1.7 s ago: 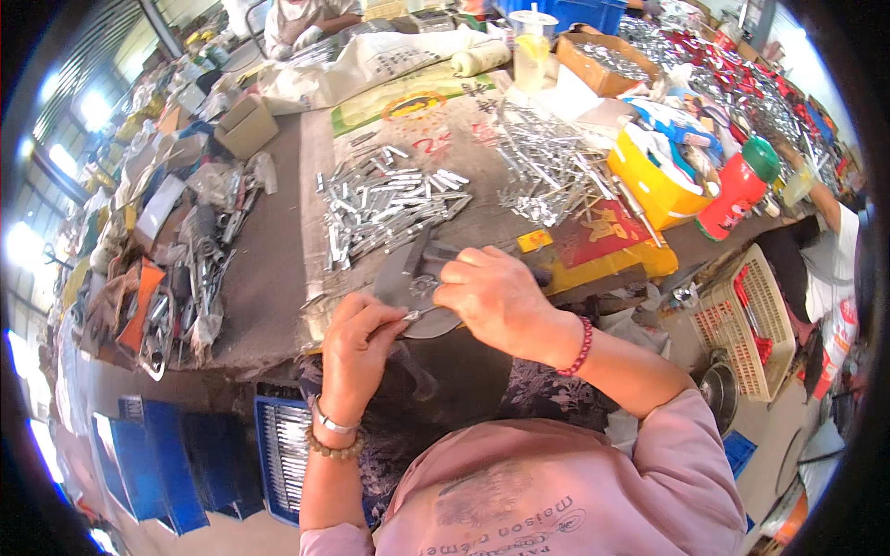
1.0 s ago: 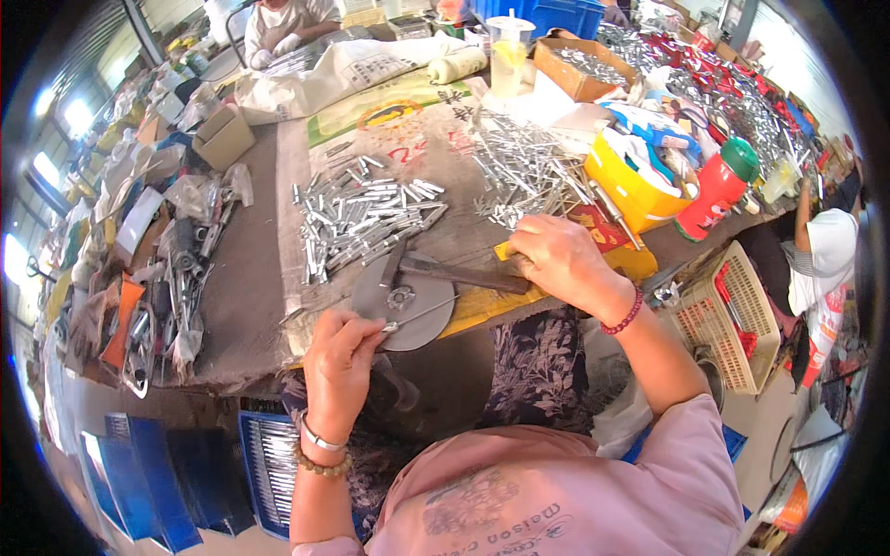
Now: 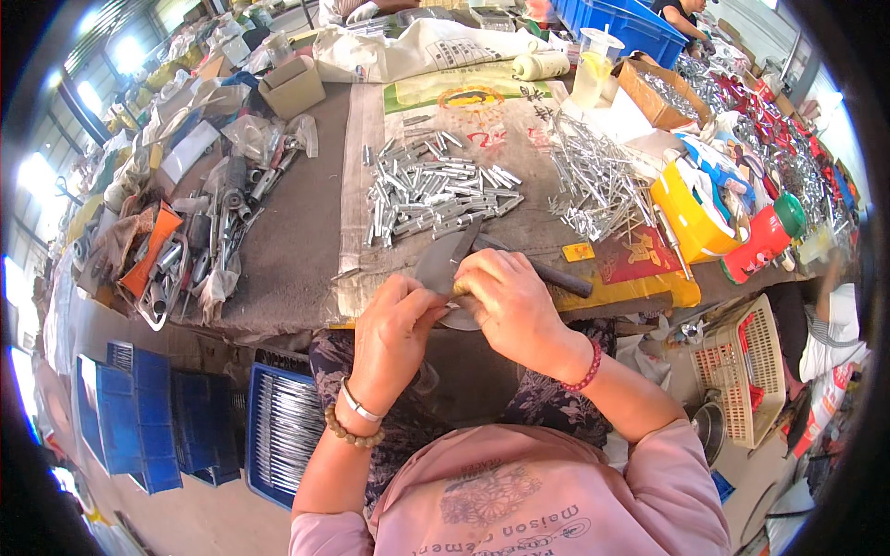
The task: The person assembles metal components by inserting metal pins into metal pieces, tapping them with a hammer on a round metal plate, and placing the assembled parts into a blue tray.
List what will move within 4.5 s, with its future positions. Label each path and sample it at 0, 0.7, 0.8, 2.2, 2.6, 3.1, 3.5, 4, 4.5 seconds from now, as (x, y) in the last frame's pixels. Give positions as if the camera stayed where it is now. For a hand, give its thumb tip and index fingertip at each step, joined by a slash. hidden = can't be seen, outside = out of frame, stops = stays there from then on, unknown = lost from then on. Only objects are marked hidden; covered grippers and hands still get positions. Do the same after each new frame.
dark-handled hammer: (495, 247) (493, 256) (491, 276) (496, 267) stops
short silver metal socket: (451, 304) (452, 302) (452, 302) (444, 309) (430, 323) (267, 443) hidden hidden hidden
thin silver metal rod: (475, 300) (489, 297) (484, 298) (473, 339) (453, 364) hidden hidden hidden hidden
left hand: (439, 312)/(437, 303) (439, 312)/(436, 302) (438, 311)/(437, 302) (427, 318)/(431, 295) (431, 341)/(409, 305) (280, 448)/(262, 440) (270, 480)/(263, 476) (275, 479)/(267, 475) (250, 368)/(245, 359)
right hand: (472, 302)/(462, 286) (543, 301)/(515, 265) (544, 313)/(510, 284) (492, 360)/(494, 341) (465, 392)/(462, 375) (462, 380)/(453, 352) (461, 381)/(449, 359) (468, 383)/(456, 368) (455, 403)/(434, 392)

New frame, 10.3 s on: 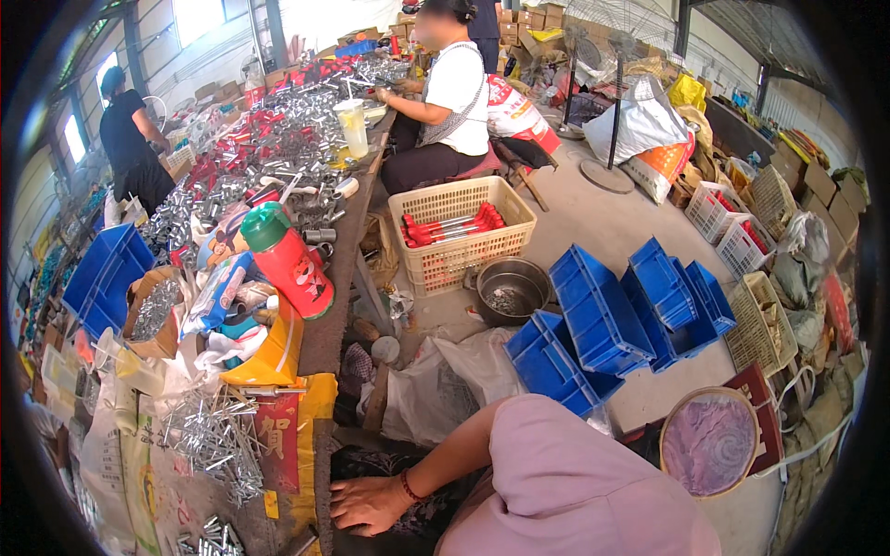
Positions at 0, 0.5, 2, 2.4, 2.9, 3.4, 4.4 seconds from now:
right hand: (360, 533)/(353, 522) (358, 534)/(351, 522) (359, 533)/(352, 521) (360, 534)/(353, 523) (359, 540)/(351, 529) (357, 535)/(351, 524) (360, 538)/(331, 539)

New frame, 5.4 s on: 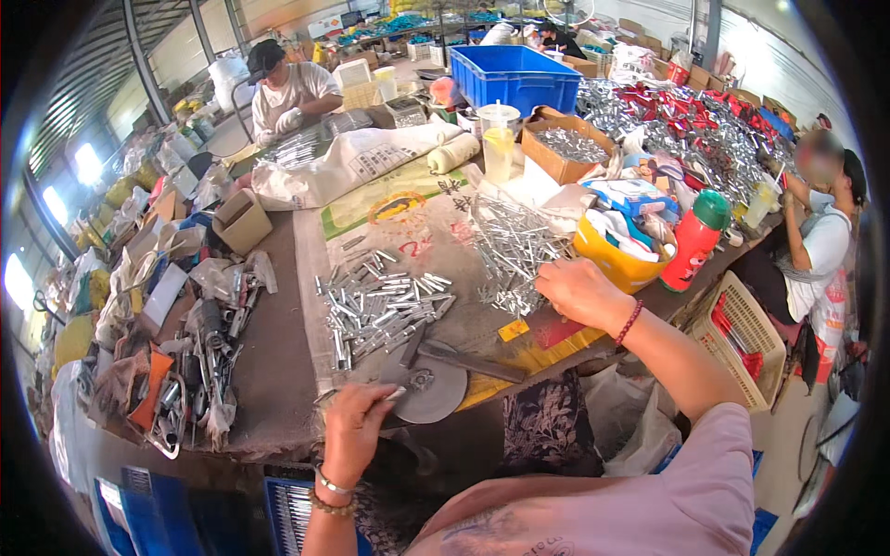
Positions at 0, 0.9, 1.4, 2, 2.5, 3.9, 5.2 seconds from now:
short silver metal socket: (396, 393) (410, 398) (410, 402) (409, 403) (411, 399) hidden (427, 391)
thin silver metal rod: hidden (448, 389) (434, 396) (428, 396) (438, 387) hidden hidden
left hand: (384, 405)/(386, 389) (405, 404)/(401, 396) (400, 410)/(400, 398) (401, 411)/(400, 399) (403, 408)/(399, 398) (419, 402)/(412, 401) (417, 404)/(411, 401)
right hand: (555, 299)/(550, 292) (461, 390)/(460, 376) (464, 397)/(461, 392) (454, 395)/(454, 391) (487, 334)/(478, 324) (480, 351)/(475, 341) (448, 388)/(440, 380)

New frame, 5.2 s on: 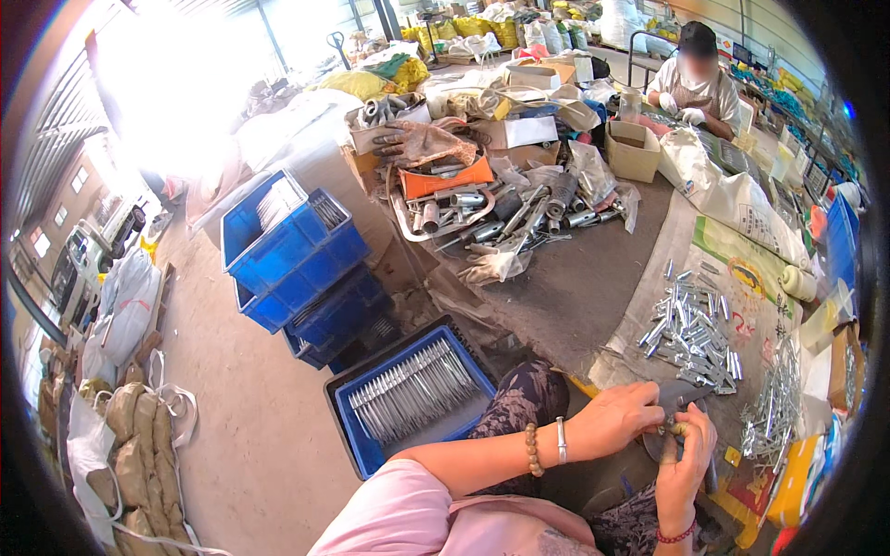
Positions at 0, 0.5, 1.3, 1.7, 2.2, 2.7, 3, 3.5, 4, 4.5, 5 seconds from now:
dark-handled hammer: (690, 399) (690, 399) (690, 399) (690, 399) (687, 436) (692, 431) (674, 437) (707, 436) stops
short silver metal socket: (662, 430) (659, 431) (673, 428) (674, 428) (676, 427) (674, 427) (673, 424) (666, 432) (661, 430) (606, 415) (466, 390)
thin silver metal rod: hidden hidden hidden hidden (656, 448) (656, 444) (650, 440) (646, 448) (619, 464) (600, 463) (475, 430)
left hand: (645, 429)/(646, 423) (642, 431)/(648, 423) (640, 428)/(650, 420) (643, 428)/(650, 421) (638, 428)/(647, 417) (635, 423)/(646, 415) (636, 423)/(645, 415) (630, 425)/(644, 417) (622, 434)/(634, 394) (604, 433)/(604, 393) (470, 403)/(464, 384)
right hand: (669, 442)/(676, 433) (669, 442)/(676, 431) (665, 438)/(675, 423) (665, 439)/(669, 425) (690, 464)/(703, 430) (691, 474)/(705, 437) (673, 478)/(681, 443) (664, 472)/(677, 464) (622, 487)/(626, 478) (620, 480)/(631, 459) (684, 450)/(688, 436)

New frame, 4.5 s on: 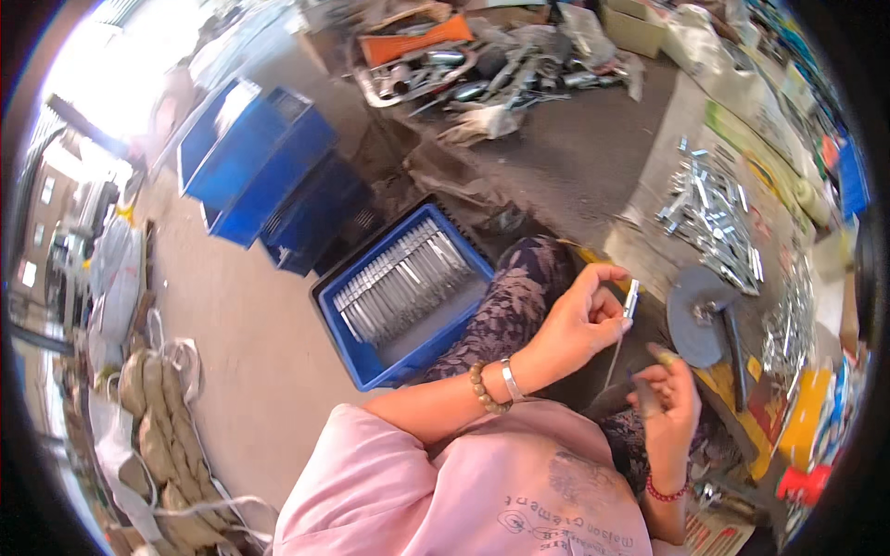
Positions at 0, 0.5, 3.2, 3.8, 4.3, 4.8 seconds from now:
short silver metal socket: (631, 299) (457, 273) (670, 243) stops
thin silver metal rod: (615, 359) (473, 322) (666, 294) stops
black-framed eyeglasses: hidden hidden (769, 484) (824, 407) (822, 413) hidden
left hand: (623, 323)/(620, 275) (464, 290)/(456, 268) (735, 456)/(773, 427) (662, 343)/(682, 315) (637, 331)/(655, 309) (672, 270)/(681, 232)
right hand: (641, 382)/(652, 357) (708, 352)/(710, 336) (755, 523)/(777, 523) (815, 452)/(815, 444) (815, 443)/(817, 451) unknown

